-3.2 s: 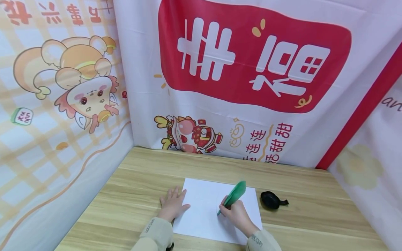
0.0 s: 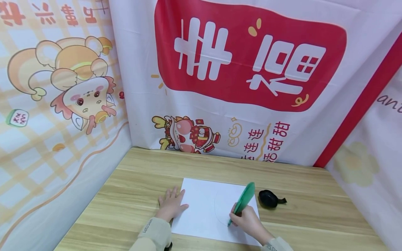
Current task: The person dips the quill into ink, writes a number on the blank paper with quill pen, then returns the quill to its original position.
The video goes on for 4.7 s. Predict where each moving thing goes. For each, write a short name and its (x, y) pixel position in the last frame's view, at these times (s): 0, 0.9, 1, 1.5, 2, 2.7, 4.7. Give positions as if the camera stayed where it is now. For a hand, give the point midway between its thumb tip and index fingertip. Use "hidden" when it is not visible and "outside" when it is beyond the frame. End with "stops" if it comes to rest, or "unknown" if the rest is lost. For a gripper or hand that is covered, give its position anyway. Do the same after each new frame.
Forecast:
green feather quill pen: (242, 202) (248, 202) (249, 201) (252, 200) (253, 198) (254, 195) (251, 190)
right hand: (227, 214) (232, 214) (233, 213) (237, 210) (238, 208) (239, 205) (236, 198)

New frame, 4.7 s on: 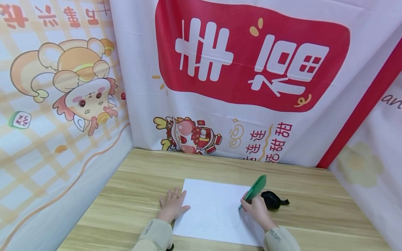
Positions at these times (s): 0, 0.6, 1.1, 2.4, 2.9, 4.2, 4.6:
green feather quill pen: (253, 191) (252, 190) (250, 189) (248, 188) (246, 188) (238, 187) (236, 188)
right hand: (238, 200) (237, 199) (235, 197) (233, 196) (231, 196) (225, 196) (223, 197)

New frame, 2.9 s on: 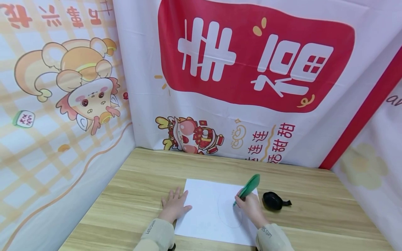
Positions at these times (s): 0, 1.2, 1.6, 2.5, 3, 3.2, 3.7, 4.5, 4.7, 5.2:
green feather quill pen: (247, 189) (240, 188) (238, 188) (235, 189) (235, 191) stops
right hand: (233, 197) (227, 196) (224, 197) (221, 198) stops

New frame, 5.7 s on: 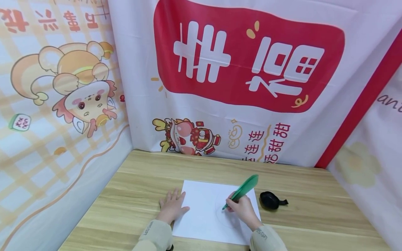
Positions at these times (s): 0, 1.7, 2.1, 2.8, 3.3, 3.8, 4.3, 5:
green feather quill pen: (241, 191) (261, 188) (268, 187) (276, 187) (284, 187) (291, 188) (300, 190) (308, 193)
right hand: (224, 199) (243, 195) (249, 192) (255, 191) (262, 190) (268, 190) (275, 189) (282, 192)

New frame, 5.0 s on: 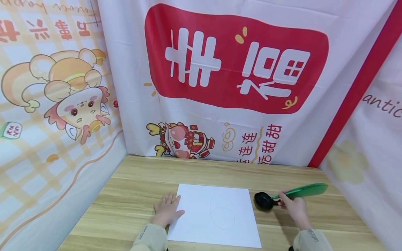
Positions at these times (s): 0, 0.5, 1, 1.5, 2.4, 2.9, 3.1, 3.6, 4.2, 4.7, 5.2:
green feather quill pen: (300, 192) (301, 193) (295, 200) (287, 213) (284, 226) stops
right hand: (275, 192) (277, 192) (276, 195) (275, 202) (276, 209) (273, 212) (274, 212) (274, 212) (275, 213) (275, 214) (277, 210)

